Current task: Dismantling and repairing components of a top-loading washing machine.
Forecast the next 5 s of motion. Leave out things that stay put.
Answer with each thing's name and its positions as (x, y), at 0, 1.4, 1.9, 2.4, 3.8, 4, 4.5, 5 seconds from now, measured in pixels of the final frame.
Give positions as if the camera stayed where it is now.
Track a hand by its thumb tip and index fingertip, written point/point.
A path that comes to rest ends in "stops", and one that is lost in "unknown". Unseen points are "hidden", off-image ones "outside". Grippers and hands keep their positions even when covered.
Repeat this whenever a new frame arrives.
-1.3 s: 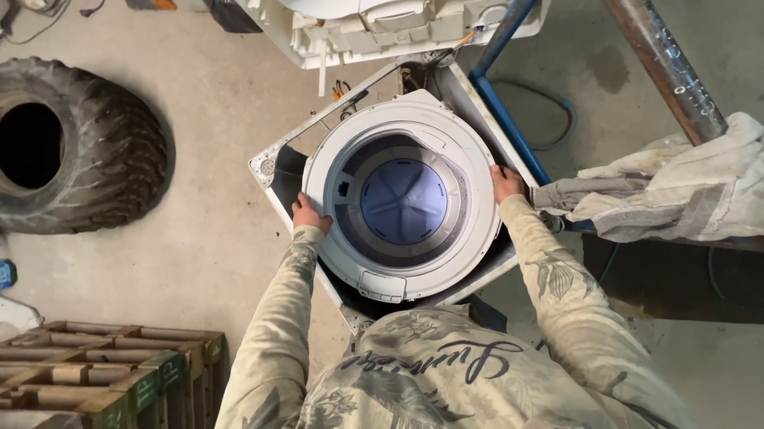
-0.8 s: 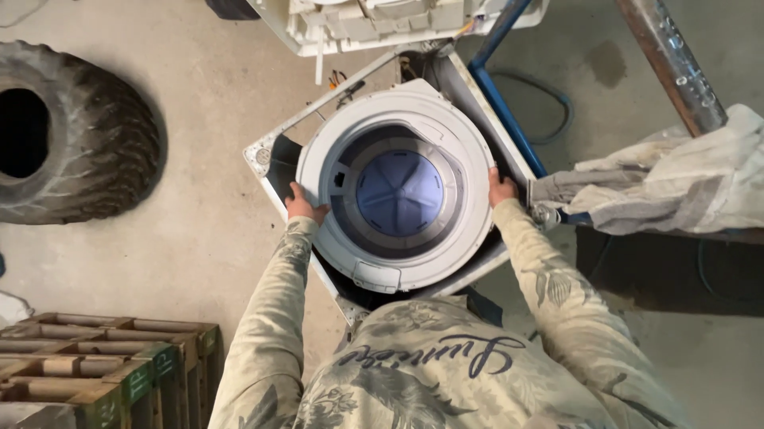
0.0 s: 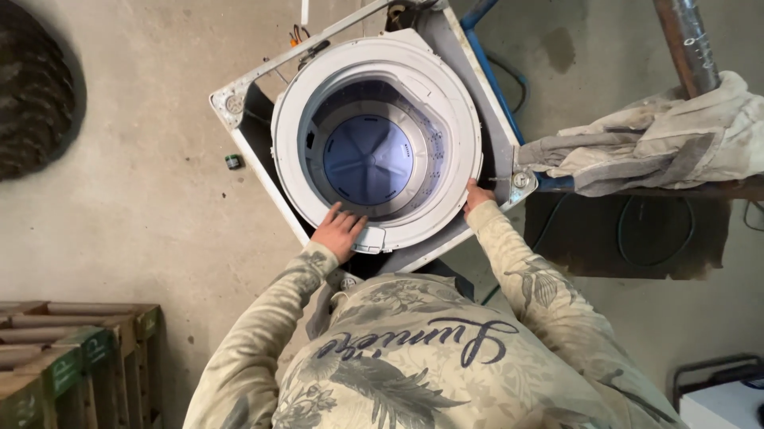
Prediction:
washer tub with white ring cover: (376, 144) (369, 142) (326, 145) (311, 143) (308, 147) (305, 149) (282, 153) (270, 156)
left hand: (351, 247)/(364, 215) (358, 253)/(344, 212) (323, 236)/(326, 244) (301, 235)/(302, 234) (319, 216)/(316, 214) (315, 212)/(313, 210) (306, 209)/(290, 207) (307, 212)/(291, 208)
right hand: (472, 177)/(466, 182) (465, 180)/(471, 178) (425, 176)/(426, 177) (408, 165)/(414, 157) (353, 241)/(317, 217) (349, 237)/(315, 212) (342, 233)/(310, 206) (341, 232)/(314, 203)

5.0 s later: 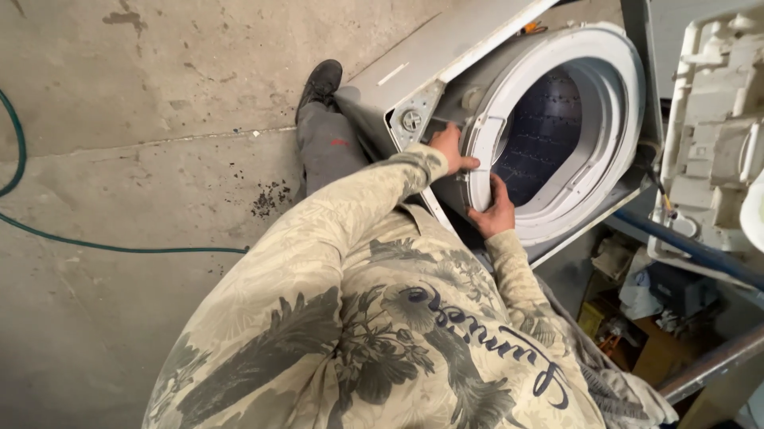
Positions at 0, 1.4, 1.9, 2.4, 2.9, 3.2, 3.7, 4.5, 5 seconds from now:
washer tub with white ring cover: (554, 131) (531, 132) (522, 138) (519, 134) (526, 117) (536, 112) (537, 115) (539, 109) (512, 142)
left hand: (478, 166)/(455, 132) (441, 159)/(443, 116) (434, 164)/(432, 125) (437, 172)/(429, 154) (432, 153)/(429, 137) (438, 146)/(433, 128) (439, 135)/(431, 127) (440, 137)/(427, 130) (483, 122)/(469, 65)
right hand: (467, 208)/(491, 173) (461, 133)/(482, 120) (450, 138)/(473, 126) (440, 129)/(466, 115) (451, 113)/(463, 101) (457, 137)/(467, 122) (459, 134)/(462, 124) (437, 166)/(465, 135) (507, 109)/(539, 63)

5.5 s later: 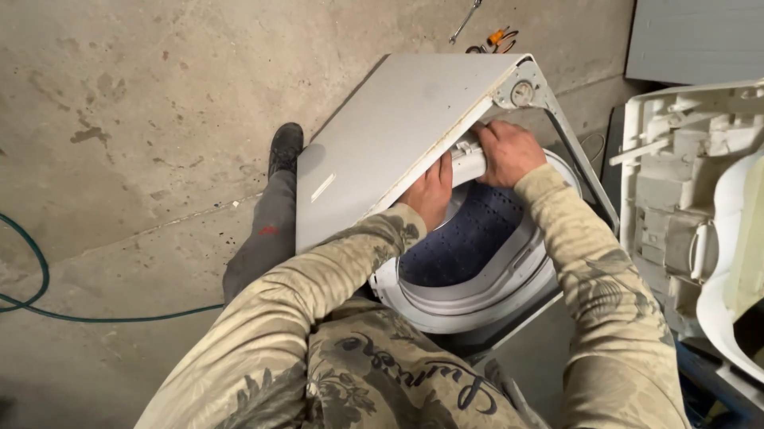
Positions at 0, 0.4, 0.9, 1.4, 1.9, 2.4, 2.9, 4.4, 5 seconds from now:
washer tub with white ring cover: (475, 232) (476, 227) (511, 245) (525, 257) (537, 268) (566, 293) (579, 268) (579, 268) hidden
left hand: (436, 185)/(445, 149) (434, 189)/(439, 147) (472, 212)/(475, 151) (535, 193)/(555, 157) (513, 179)/(544, 135) (508, 207)/(570, 142) (158, 232)/(91, 198) (102, 118)/(61, 86) outside
right hand: (478, 167)/(474, 132) (465, 174)/(469, 139) (538, 205)/(577, 180) (562, 223)/(599, 208) (565, 230)/(610, 231) (509, 302)/(532, 300) (463, 335)/(484, 323) (567, 226)/(589, 216) outside

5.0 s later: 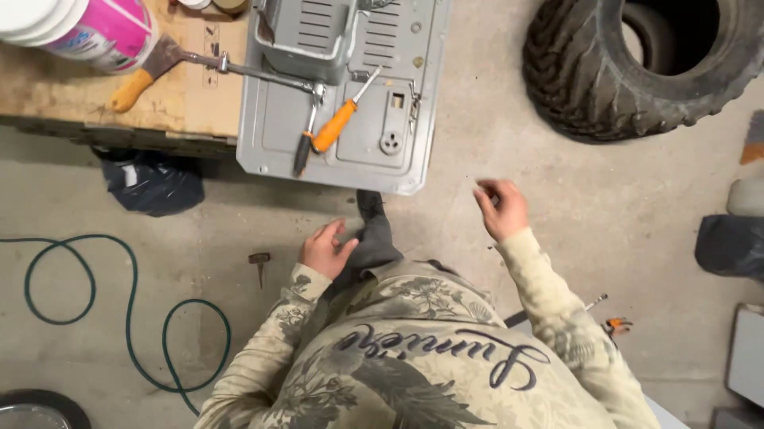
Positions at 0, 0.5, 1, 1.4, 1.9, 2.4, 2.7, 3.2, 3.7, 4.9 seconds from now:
small bunch of metal screws: (415, 100) (415, 100) (415, 100) (415, 100) (409, 95) (408, 96) (410, 99) (415, 91) (414, 93) (407, 129)
left hand: (353, 242)/(341, 220) (366, 179)/(358, 162) (408, 131)/(412, 120) (400, 135)/(405, 122) (404, 134)/(402, 131) (392, 138)/(395, 130) (401, 139)/(401, 129) (407, 140)/(405, 134) (406, 146)/(406, 141) (404, 176)/(404, 172)
right hand: (477, 192)/(480, 184) (419, 139)/(416, 126) (421, 140)/(422, 131) (418, 140)/(419, 135) (411, 144)/(413, 132) (404, 141)/(403, 131) (408, 141)/(407, 133) (413, 141)/(409, 137) (416, 149)/(415, 145) (425, 169)/(425, 167)

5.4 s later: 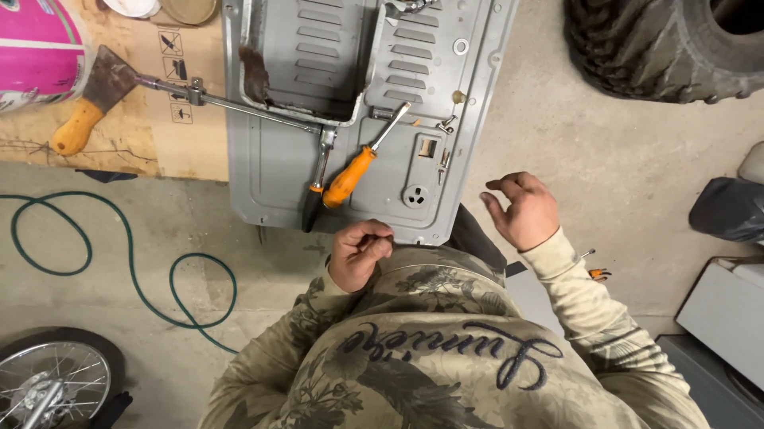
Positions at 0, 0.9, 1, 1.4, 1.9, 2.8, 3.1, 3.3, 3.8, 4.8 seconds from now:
small bunch of metal screws: (390, 238) (380, 239) (377, 237) (382, 231) (409, 220) (387, 221) (385, 219) (384, 220) (402, 228) (506, 310)
left hand: (385, 241)/(388, 234) (374, 243)/(376, 237) (370, 240)/(373, 234) (373, 233)/(378, 226) (398, 220)/(401, 212) (380, 226)/(383, 218) (379, 223)/(382, 214) (375, 222)/(380, 214) (396, 229)/(399, 219) (502, 300)/(501, 290)
right hand: (486, 196)/(490, 188) (437, 125)/(438, 118) (451, 119)/(459, 116) (458, 157)/(452, 152) (445, 207)/(433, 202) (442, 215)/(435, 205) (421, 117)/(417, 101) (432, 110)/(422, 98) (452, 201)/(453, 184) (515, 324)/(523, 298)

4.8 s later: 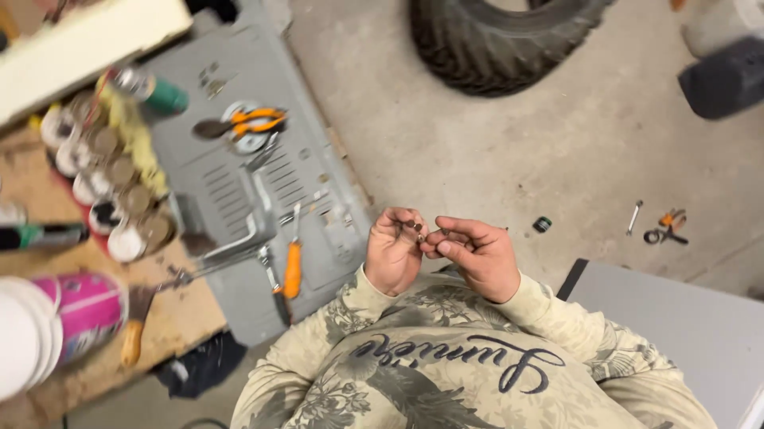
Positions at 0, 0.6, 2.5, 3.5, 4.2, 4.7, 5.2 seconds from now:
stubby orange screwdriver: (667, 219) (667, 219) (557, 235) (591, 221) (558, 267) (558, 250) (735, 342)
small bunch of metal screws: (419, 232) (562, 213) hidden hidden hidden hidden hidden
left hand: (411, 227)/(406, 221) (556, 200)/(558, 186) (514, 141)/(515, 150) (533, 199)/(531, 200) (489, 207)/(490, 202) (535, 215)/(532, 208) (683, 293)/(674, 290)
right hand: (447, 244)/(439, 221) (581, 238)/(577, 220) (539, 245)/(526, 246) (529, 237)/(525, 233) (514, 275)/(506, 278) (519, 249)/(509, 252) (706, 324)/(692, 320)

